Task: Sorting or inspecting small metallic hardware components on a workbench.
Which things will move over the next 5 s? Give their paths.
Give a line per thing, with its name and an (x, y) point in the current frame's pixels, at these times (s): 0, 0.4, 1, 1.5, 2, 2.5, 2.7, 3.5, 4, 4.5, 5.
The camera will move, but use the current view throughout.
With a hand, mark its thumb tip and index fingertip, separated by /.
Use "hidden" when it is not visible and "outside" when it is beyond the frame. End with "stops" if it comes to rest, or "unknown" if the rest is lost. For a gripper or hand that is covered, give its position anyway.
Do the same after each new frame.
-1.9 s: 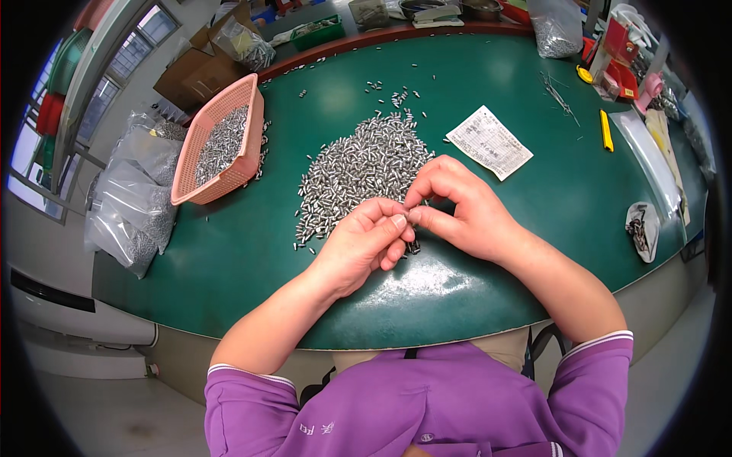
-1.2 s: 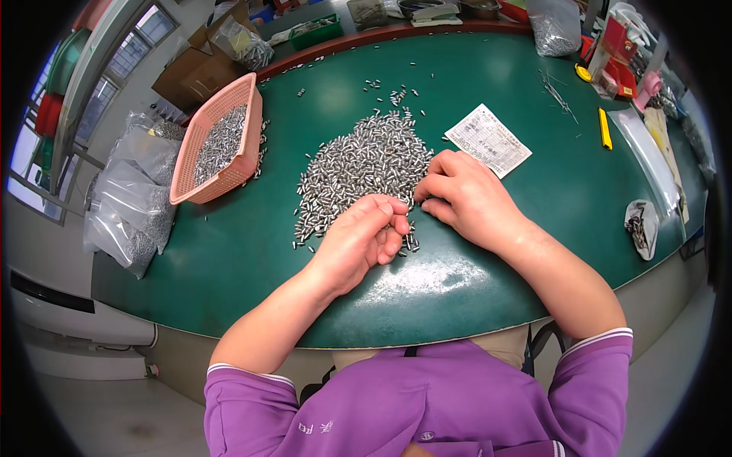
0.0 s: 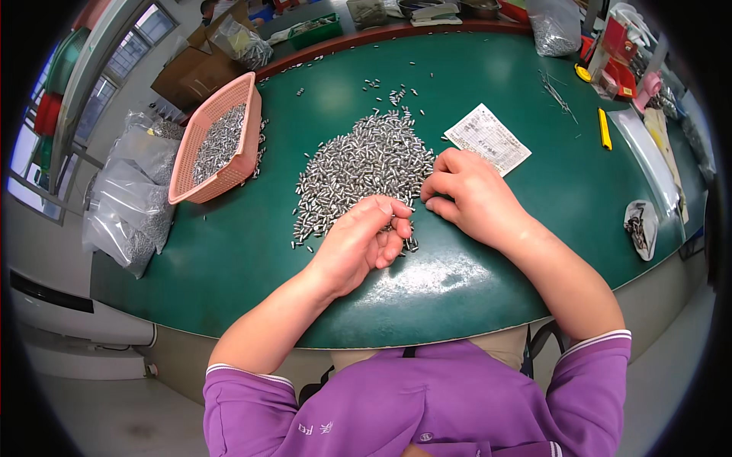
left hand: (388, 204)/(405, 210) (403, 214)/(408, 210) (387, 206)/(407, 209) (403, 216)/(409, 213) (381, 200)/(399, 205) (386, 203)/(396, 203) (396, 210)/(401, 205) (385, 204)/(401, 210) (387, 204)/(401, 211) (398, 211)/(408, 218) (392, 215)/(409, 213)
right hand: (439, 201)/(435, 193) (412, 216)/(409, 207) (442, 194)/(441, 184) (412, 215)/(408, 206) (422, 213)/(424, 206) (419, 209)/(422, 202) (411, 210)/(411, 200) (433, 195)/(431, 185) (431, 205)/(432, 196) (412, 220)/(412, 206) (429, 206)/(426, 195)

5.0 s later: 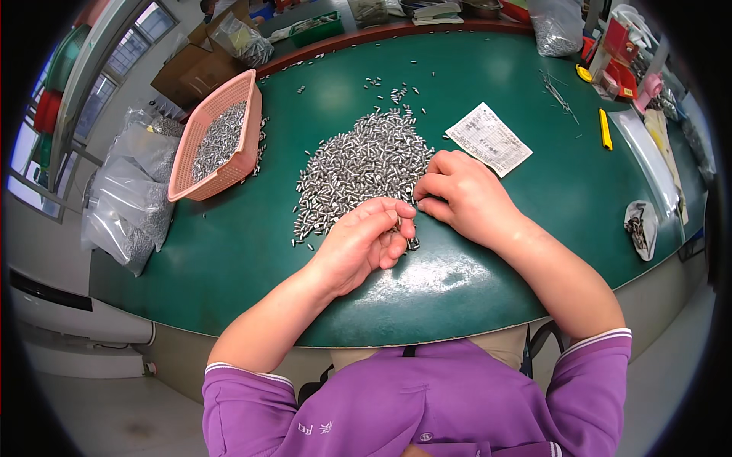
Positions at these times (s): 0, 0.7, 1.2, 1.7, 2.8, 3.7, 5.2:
left hand: (393, 213)/(411, 211) (396, 205)/(403, 207) (387, 199)/(405, 209) (396, 209)/(404, 204) (400, 211)/(410, 211) (397, 205)/(406, 212) (393, 205)/(406, 208)
right hand: (430, 205)/(427, 194) (420, 209)/(426, 195) (436, 187)/(435, 176) (424, 200)/(425, 190) (414, 214)/(410, 206) (416, 211)/(413, 200) (435, 187)/(432, 176)

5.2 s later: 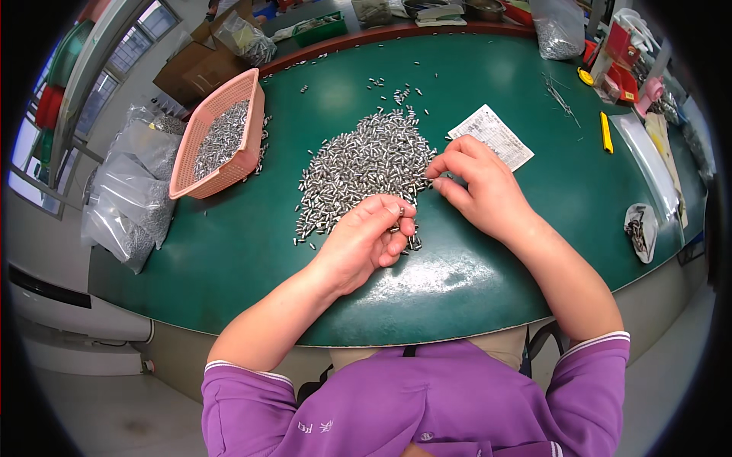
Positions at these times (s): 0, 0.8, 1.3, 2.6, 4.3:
right hand: (438, 188)/(435, 176) (420, 213)/(418, 202) (436, 192)/(431, 184) (430, 207)/(429, 199) (427, 216)/(428, 206)

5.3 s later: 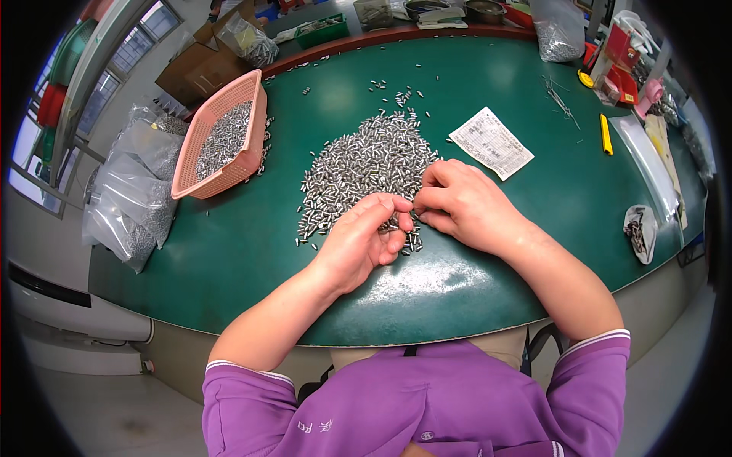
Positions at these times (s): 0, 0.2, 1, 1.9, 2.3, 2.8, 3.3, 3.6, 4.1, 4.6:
left hand: (389, 201)/(407, 205) (388, 201)/(402, 204) (395, 203)/(405, 206) (390, 202)/(400, 202) (402, 210)/(407, 206) (380, 194)/(391, 196) (378, 196)/(388, 198) (380, 200)/(391, 205) (388, 204)/(399, 210) (393, 208)/(403, 216)
right hand: (432, 217)/(424, 204) (429, 219)/(425, 207) (421, 206)/(417, 196) (424, 205)/(425, 197) (416, 207)/(414, 200) (421, 261)/(411, 256) (431, 202)/(421, 196) (464, 179)/(455, 165) (457, 183)/(451, 175) (455, 186)/(452, 178)

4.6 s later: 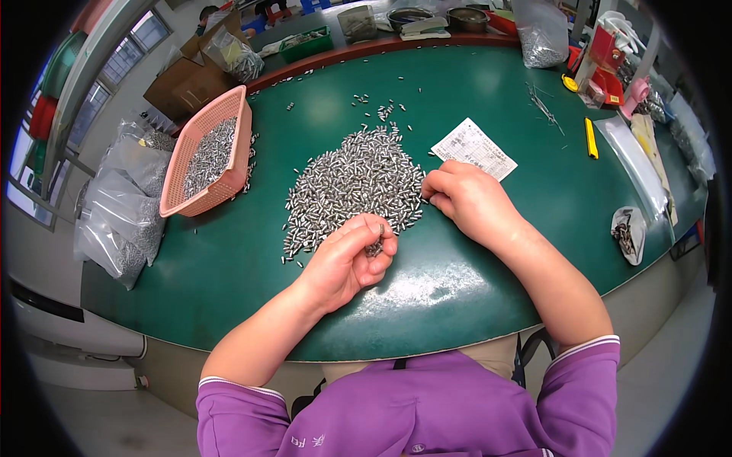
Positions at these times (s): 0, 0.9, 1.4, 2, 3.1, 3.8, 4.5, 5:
left hand: (375, 225)/(385, 233) (385, 230)/(395, 226) (382, 223)/(391, 231) (382, 224)/(393, 229) (380, 224)/(391, 234) (389, 232)/(392, 231) (387, 231)/(395, 226) (384, 225)/(394, 229)
right hand: (437, 199)/(434, 192) (401, 237)/(389, 221) (424, 202)/(415, 182) (428, 205)/(430, 197) (428, 217)/(428, 206) (409, 217)/(405, 209) (414, 219)/(412, 210) (413, 221)/(411, 212)

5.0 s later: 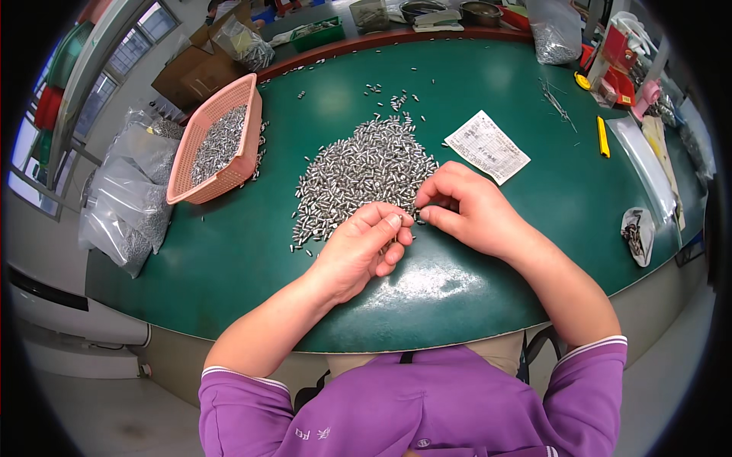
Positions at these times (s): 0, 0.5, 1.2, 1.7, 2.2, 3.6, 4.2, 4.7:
left hand: (397, 215)/(407, 220) (394, 214)/(404, 216) (393, 214)/(403, 220) (404, 225)/(407, 222) (382, 210)/(401, 220) (386, 211)/(403, 218) (399, 219)/(405, 218) (392, 213)/(402, 216)
right hand: (426, 212)/(424, 202) (422, 217)/(424, 207) (425, 230)/(422, 221) (419, 220)/(417, 211) (428, 219)/(425, 212) (432, 210)/(430, 201) (415, 216)/(413, 207) (429, 210)/(426, 200)

